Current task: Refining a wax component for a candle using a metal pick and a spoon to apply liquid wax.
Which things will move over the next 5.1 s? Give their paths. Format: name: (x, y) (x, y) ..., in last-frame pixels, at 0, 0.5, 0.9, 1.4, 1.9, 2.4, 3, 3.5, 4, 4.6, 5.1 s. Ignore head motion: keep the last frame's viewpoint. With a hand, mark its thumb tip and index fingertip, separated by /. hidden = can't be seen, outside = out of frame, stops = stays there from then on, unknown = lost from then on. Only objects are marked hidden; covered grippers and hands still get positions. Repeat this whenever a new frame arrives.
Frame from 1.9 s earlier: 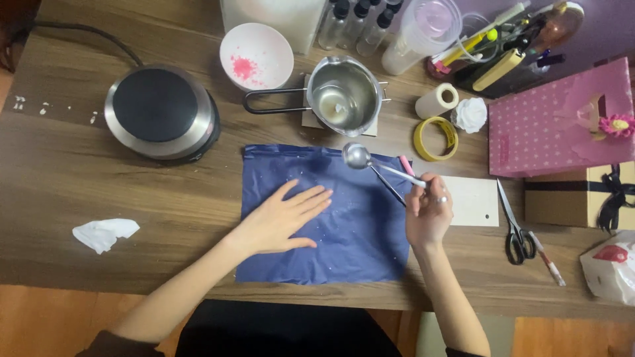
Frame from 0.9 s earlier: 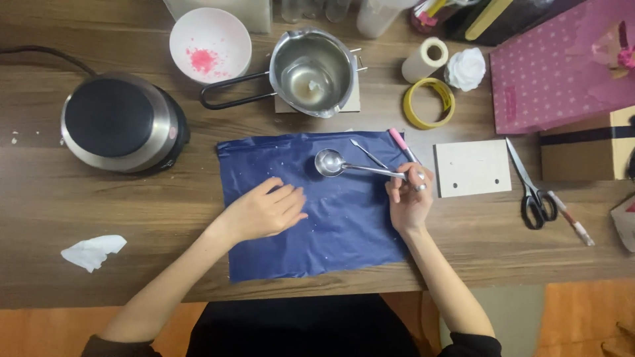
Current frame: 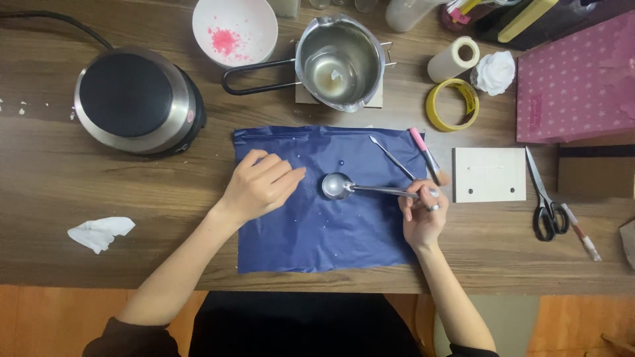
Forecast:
left hand: (300, 170)/(299, 175) (294, 164)/(292, 173) (295, 165)/(292, 172) (296, 169)/(294, 173) (310, 197)/(316, 175) (309, 198)/(315, 176) (308, 205)/(316, 176) (287, 191)/(315, 175) (284, 185)/(313, 174) stops

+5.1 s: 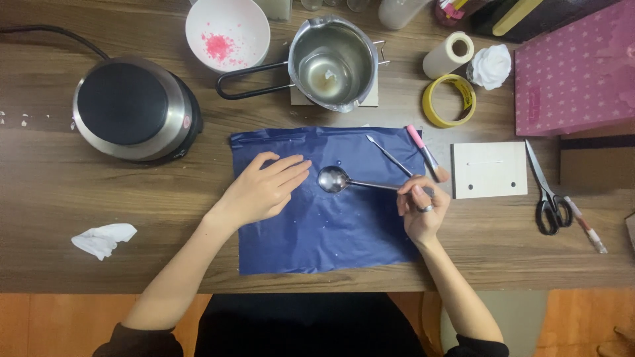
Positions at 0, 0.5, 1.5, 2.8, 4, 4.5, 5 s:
metal spoon: (362, 183) (368, 177) (377, 185) (366, 180) (384, 109) (366, 90) (359, 85)
left hand: (285, 185)/(309, 175) (286, 184)/(309, 175) (286, 184)/(309, 175) (289, 182)/(305, 175) (307, 192)/(297, 192) (309, 196)/(291, 196) (304, 188)/(289, 190)
right hand: (416, 186)/(401, 191) (424, 180)/(407, 185) (436, 188)/(418, 194) (422, 179)/(407, 185) (461, 108)/(442, 112) (427, 89)/(411, 94) (396, 111)/(409, 80)

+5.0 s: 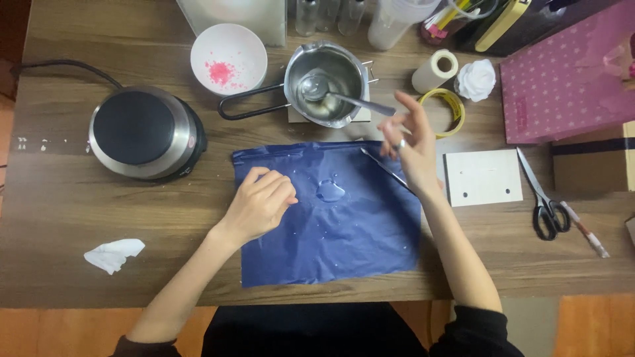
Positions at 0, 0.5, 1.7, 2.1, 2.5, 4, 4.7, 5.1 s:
thin metal pick: (388, 171) (386, 169) (394, 186) (393, 187) (393, 186) (390, 185) stops
left hand: (302, 199)/(288, 201) (342, 93)/(318, 98) (312, 178)/(328, 174) (315, 186)/(332, 178) stops
right hand: (385, 124)/(397, 95) (389, 175)/(391, 171) (377, 183)/(381, 191) (380, 186)/(381, 192) (380, 184)/(380, 189) (373, 181)/(374, 184) (370, 179)/(370, 180) (368, 180)/(370, 179)

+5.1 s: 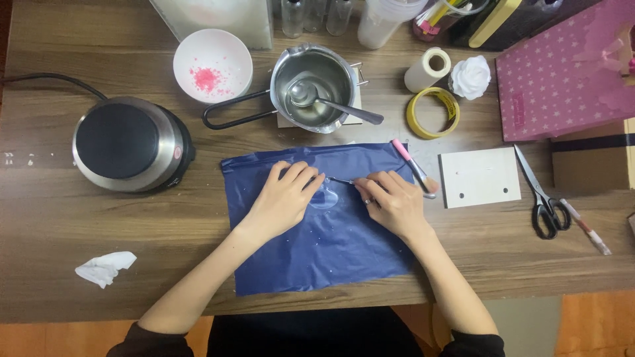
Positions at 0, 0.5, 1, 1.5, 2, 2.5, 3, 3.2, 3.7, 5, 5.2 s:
thin metal pick: (380, 186) (379, 187) (381, 183) (379, 191) (378, 191) (385, 187) (381, 192) (381, 191) (379, 190) (384, 126) (384, 125)
left hand: (301, 191)/(321, 181) (302, 192)/(321, 181) (301, 191)/(320, 182) (301, 192)/(320, 183) (300, 192)/(321, 184) (301, 192)/(321, 184) (302, 193)/(324, 182) (303, 192)/(324, 181) (304, 191)/(324, 181) (318, 111)/(321, 103) (317, 105)/(320, 102)
right hand: (360, 183)/(361, 183) (358, 182)/(360, 184) (363, 180)/(363, 181) (361, 185)/(361, 187) (358, 188)/(359, 187) (367, 184)/(367, 182) (362, 187)/(364, 188) (364, 186)/(365, 187) (362, 184)/(361, 184) (362, 115)/(358, 117) (362, 116)/(358, 118)

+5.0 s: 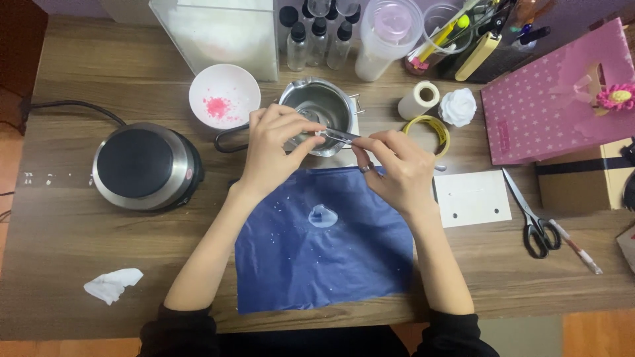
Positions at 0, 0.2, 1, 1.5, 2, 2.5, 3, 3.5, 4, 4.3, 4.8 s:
thin metal pick: (380, 151) (380, 150) (394, 147) (407, 141) (420, 133) (394, 202) (376, 202) (400, 196) (442, 197) (412, 215) (395, 201)
left hand: (321, 137)/(324, 130) (320, 132)/(323, 129) (343, 132)/(341, 127) (329, 121)/(329, 122) (320, 118)/(316, 118) (292, 199)/(307, 193) (301, 206)/(296, 211) (297, 209)/(308, 206) (292, 209)/(307, 206) (294, 209)/(307, 207) (306, 211)/(308, 207)
right hand: (361, 140)/(357, 143) (361, 142)/(357, 143) (378, 136)/(375, 135) (391, 128)/(390, 129) (416, 125)/(413, 125) (376, 202)/(378, 199) (365, 198)/(367, 200) (398, 190)/(388, 183) (420, 213)/(415, 196) (415, 225)/(394, 220) (380, 199)/(379, 197)

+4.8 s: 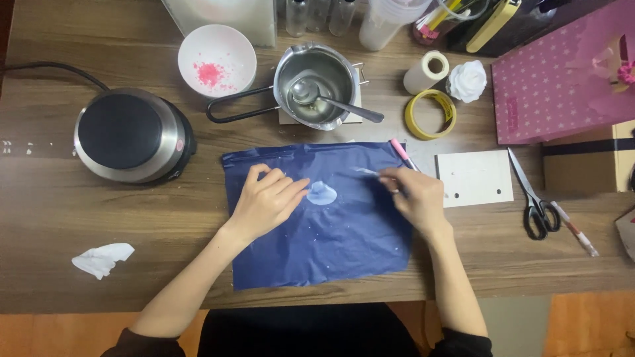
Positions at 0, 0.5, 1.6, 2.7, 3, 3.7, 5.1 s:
thin metal pick: (397, 180) (387, 185) (437, 173) (399, 187) (380, 188) (373, 189) (372, 190)
left hand: (304, 189)/(307, 184) (316, 211)/(325, 175) (300, 193)/(318, 189) (280, 169)/(283, 170) (287, 181)/(287, 172) (295, 140)/(291, 145) (274, 216)/(276, 184)
right hand: (382, 177)/(380, 176) (368, 180)/(367, 186) (462, 158)/(454, 153) (384, 185)/(383, 181) (364, 184)/(365, 183) (358, 186)/(359, 186) (357, 186)/(359, 186)

